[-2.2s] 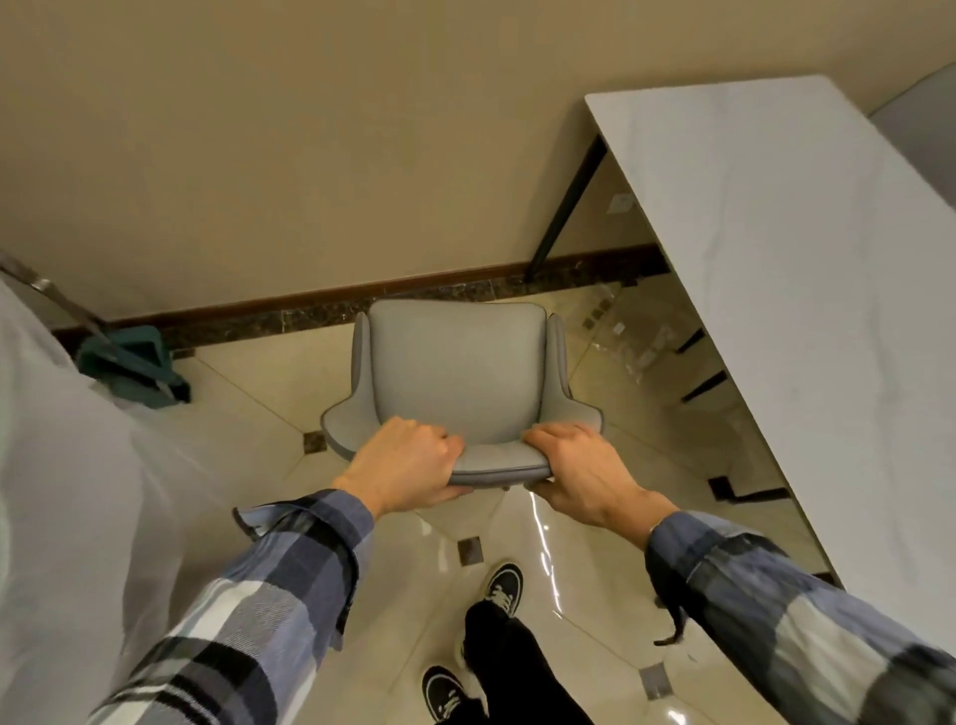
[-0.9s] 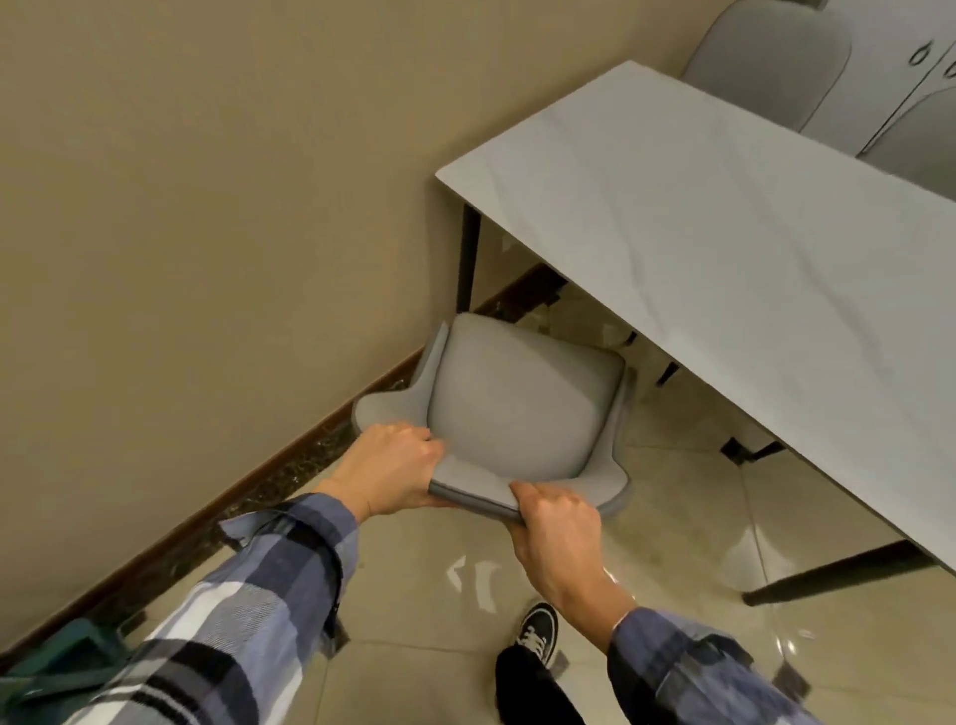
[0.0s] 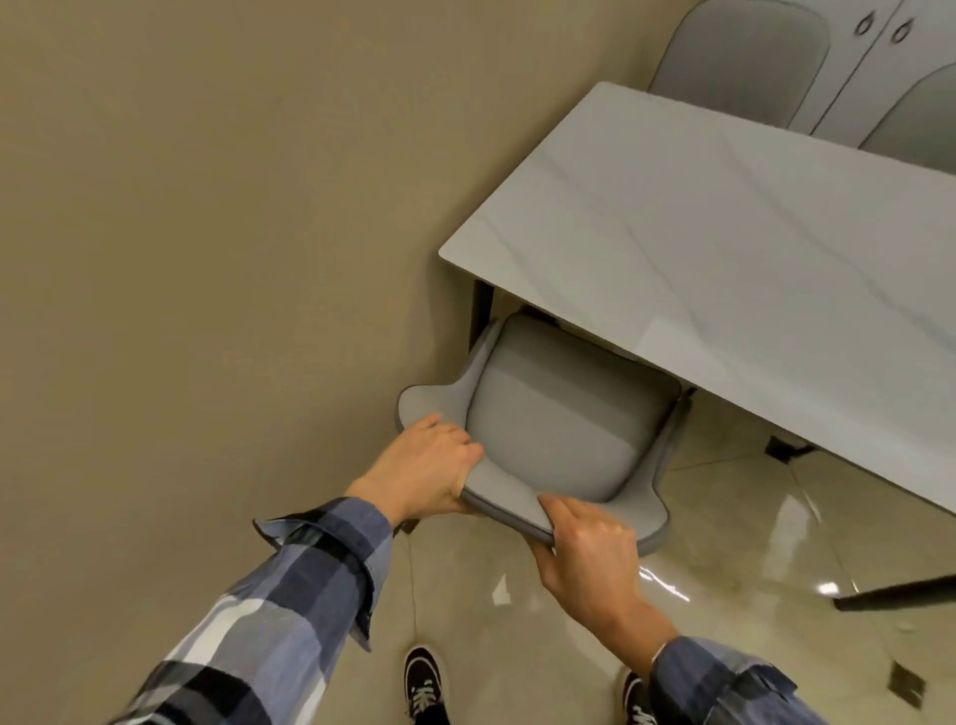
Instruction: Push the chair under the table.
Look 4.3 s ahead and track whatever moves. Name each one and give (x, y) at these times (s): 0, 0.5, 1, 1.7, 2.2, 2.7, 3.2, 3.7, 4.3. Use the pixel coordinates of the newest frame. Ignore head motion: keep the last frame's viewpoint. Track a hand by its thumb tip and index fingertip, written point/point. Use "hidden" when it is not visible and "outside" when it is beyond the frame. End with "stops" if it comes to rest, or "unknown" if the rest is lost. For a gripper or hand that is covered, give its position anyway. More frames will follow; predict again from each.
grey padded chair with arms: (553, 429) (514, 404) (541, 344) (586, 332) (599, 327) (590, 334) (622, 337) (712, 353) hidden
left hand: (490, 513)/(474, 468) (484, 498)/(485, 468) (527, 416)/(529, 393) (521, 390)/(520, 361) (543, 374)/(534, 347) (535, 382)/(538, 352) (567, 397)/(545, 367) outside/(941, 487) outside
right hand: (530, 541)/(541, 514) (509, 513)/(535, 495) (548, 427)/(571, 416) (550, 394)/(570, 389) (558, 386)/(579, 374) (550, 391)/(571, 386) (573, 395)/(604, 376) outside outside

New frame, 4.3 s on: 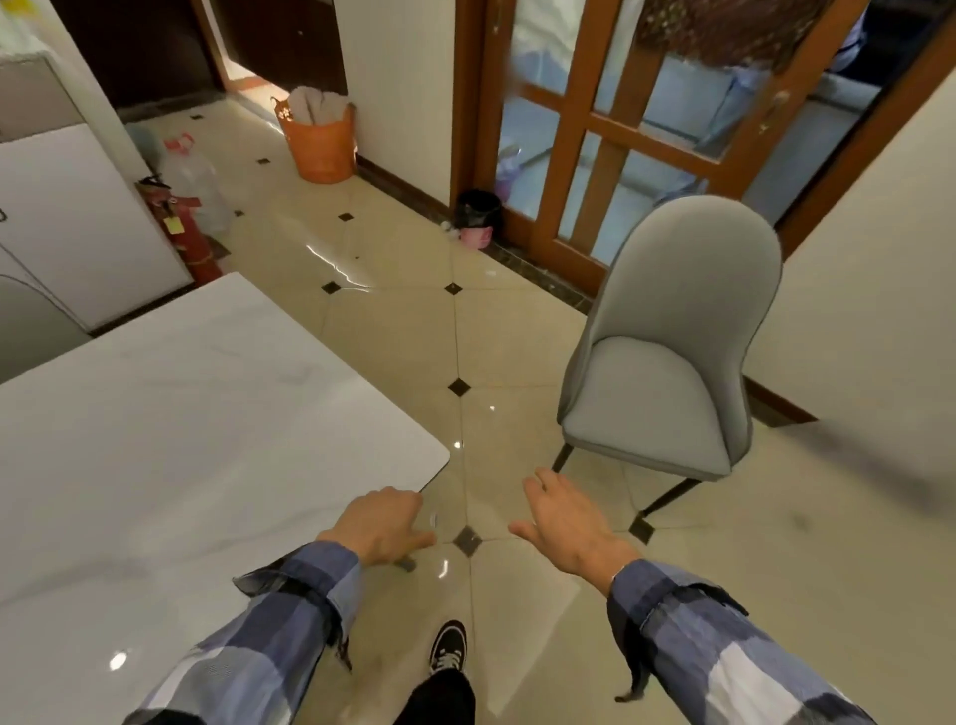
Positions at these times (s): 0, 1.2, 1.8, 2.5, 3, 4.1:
grey padded chair with arms: (665, 359) (665, 359) (665, 359) (665, 359) (665, 359) (628, 379)
left hand: (434, 540)/(414, 519) (569, 325)/(553, 319) (652, 254)/(647, 252) (682, 216)/(692, 234) (666, 210)/(692, 230) (651, 214)/(664, 230)
right hand: (508, 519)/(526, 488) (630, 321)/(642, 319) (663, 284)/(678, 297) (642, 254)/(650, 280) (628, 211)/(630, 238) (621, 230)/(626, 238)

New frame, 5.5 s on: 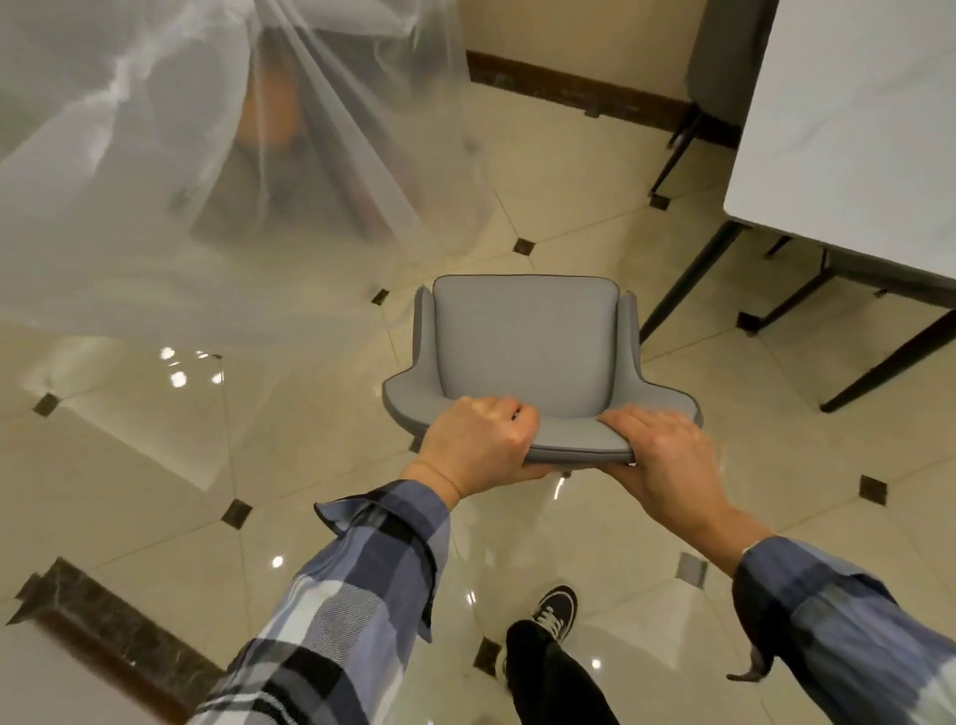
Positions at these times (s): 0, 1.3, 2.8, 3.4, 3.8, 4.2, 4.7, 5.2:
grey padded chair with arms: (530, 371) (584, 143) (653, 45) (607, 75) (635, 81) (668, 81) (705, 78) (706, 81)
left hand: (557, 447)/(509, 428) (534, 88)/(522, 65) outside outside outside outside outside outside
right hand: (595, 465)/(602, 428) (549, 122)/(572, 112) outside outside outside (614, 5)/outside outside outside

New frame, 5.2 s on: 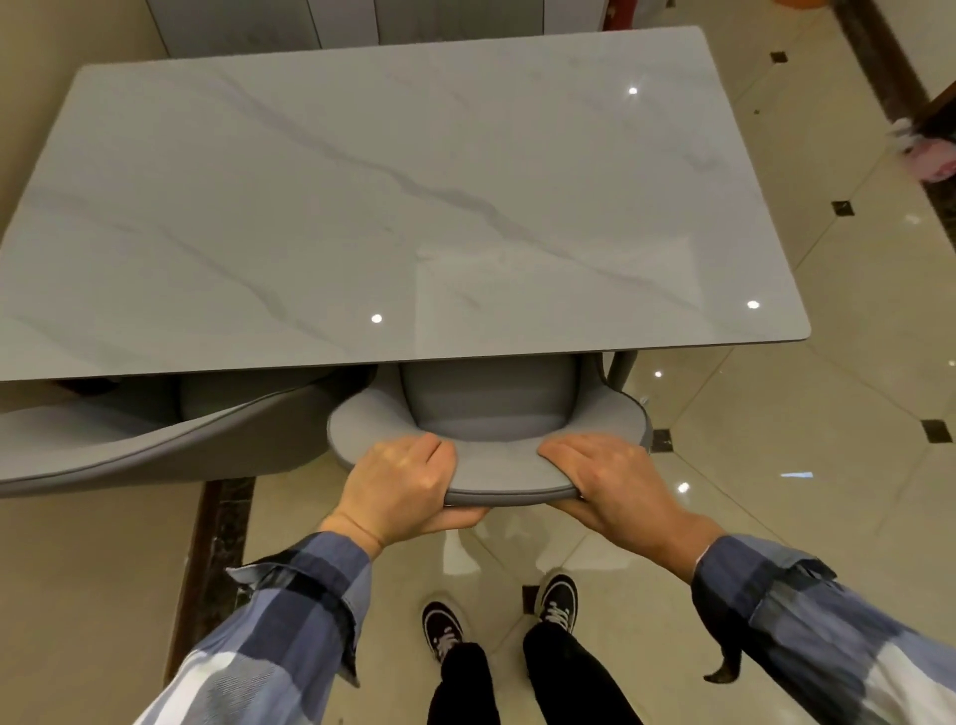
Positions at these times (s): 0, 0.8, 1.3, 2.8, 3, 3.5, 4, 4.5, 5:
grey padded chair with arms: (172, 431) (172, 431) (172, 431) (172, 431) (172, 431) (210, 431) (197, 414) (175, 418) (175, 418)
grey padded chair with arms: (490, 426) (489, 427) (503, 430) (545, 411) (545, 411) (545, 411) (545, 411) (545, 411) (533, 412)
left hand: (487, 494)/(436, 469) (407, 405)/(360, 410) (394, 428)/(367, 417) (130, 470)/(120, 387) (17, 522)/(36, 442) (50, 509)/(65, 451) (49, 464)/(62, 429) (162, 468)/(175, 391) (453, 477)/(460, 438)
right hand: (540, 493)/(543, 451) (574, 420)/(608, 419) (651, 421)/(656, 412) (238, 438)/(277, 395) (103, 494)/(151, 409) (162, 468)/(175, 469) (159, 437)/(163, 429) (212, 454)/(253, 397) (570, 491)/(591, 459)

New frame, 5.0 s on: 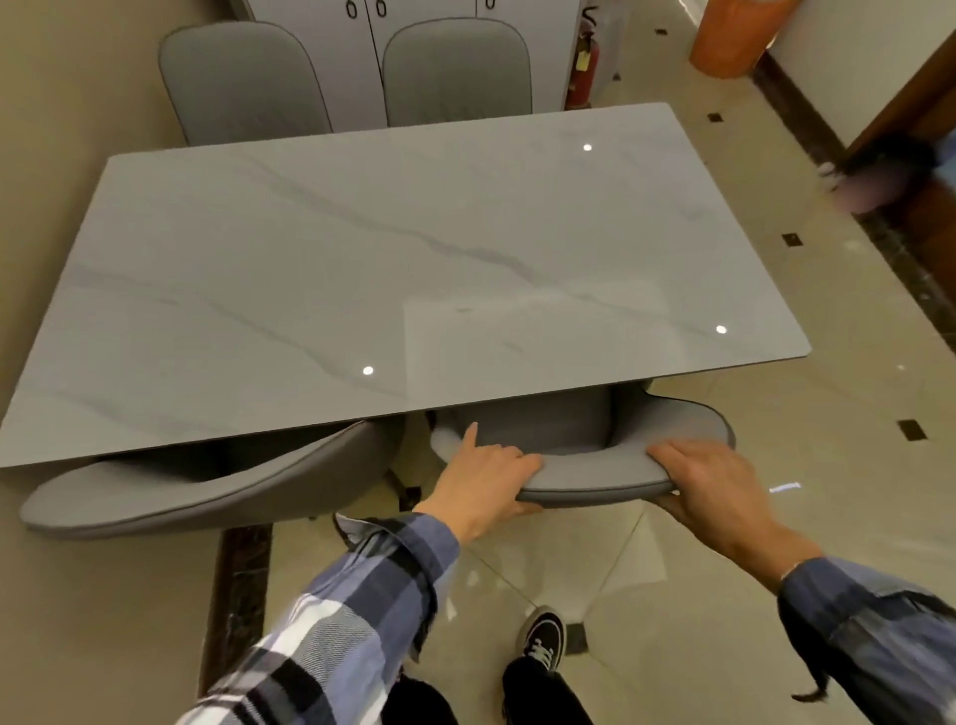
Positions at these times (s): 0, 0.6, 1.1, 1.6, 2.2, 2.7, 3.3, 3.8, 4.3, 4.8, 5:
grey padded chair with arms: (575, 441) (569, 435) (568, 423) (563, 384) stops
grey armless chair: (457, 70) (457, 70) (457, 70) (457, 70) (457, 70) (457, 70) (457, 70) (457, 70) (457, 70) (468, 86) (466, 92)
left hand: (537, 505)/(534, 469) (534, 476)/(533, 440) (618, 494)/(574, 444) (761, 336)/(707, 311) (794, 185)/(752, 201) (765, 87)/(726, 105) outside/(617, 17) outside (495, 23)/(480, 45) (492, 45)/(486, 56) (501, 45)/(493, 55)
right hand: (648, 506)/(662, 474) (644, 483)/(645, 455) (633, 482)/(638, 434) (862, 349)/(852, 302) (855, 176)/(825, 154) (811, 64)/(783, 57) outside outside (484, 3)/(460, 4) (442, 45)/(439, 55) (437, 48)/(443, 52)

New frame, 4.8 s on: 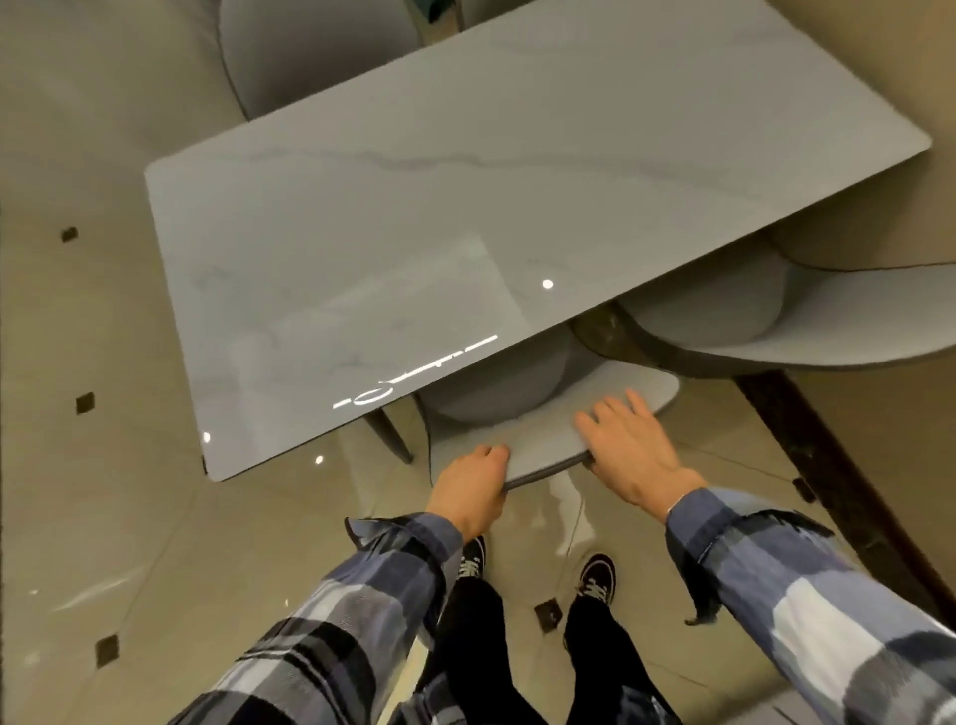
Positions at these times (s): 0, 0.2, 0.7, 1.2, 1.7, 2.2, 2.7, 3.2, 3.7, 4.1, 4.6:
grey armless chair: (523, 411) (525, 407) (497, 417) (500, 408) (503, 408) (500, 405) (503, 403) (501, 410) (474, 419) stops
grey armless chair: (777, 311) (777, 311) (777, 311) (777, 311) (777, 311) (777, 311) (777, 311) (777, 311) (777, 311) (846, 300) (796, 307)
left hand: (500, 484)/(503, 458) (481, 477)/(493, 465) (433, 497)/(443, 487) (446, 476)/(455, 457) (447, 471)/(460, 439) (445, 470)/(453, 441) (467, 474)/(466, 446) (510, 481)/(504, 430) (727, 402)/(675, 354) (917, 370)/(916, 326) (797, 343)/(827, 300)
right hand: (592, 454)/(585, 424) (602, 452)/(585, 442) (561, 465)/(547, 461) (559, 460)/(545, 446) (577, 433)/(567, 424) (568, 432)/(560, 422) (596, 440)/(581, 430) (594, 436)/(584, 430) (732, 381)/(724, 318) outside (941, 327)/(919, 313)

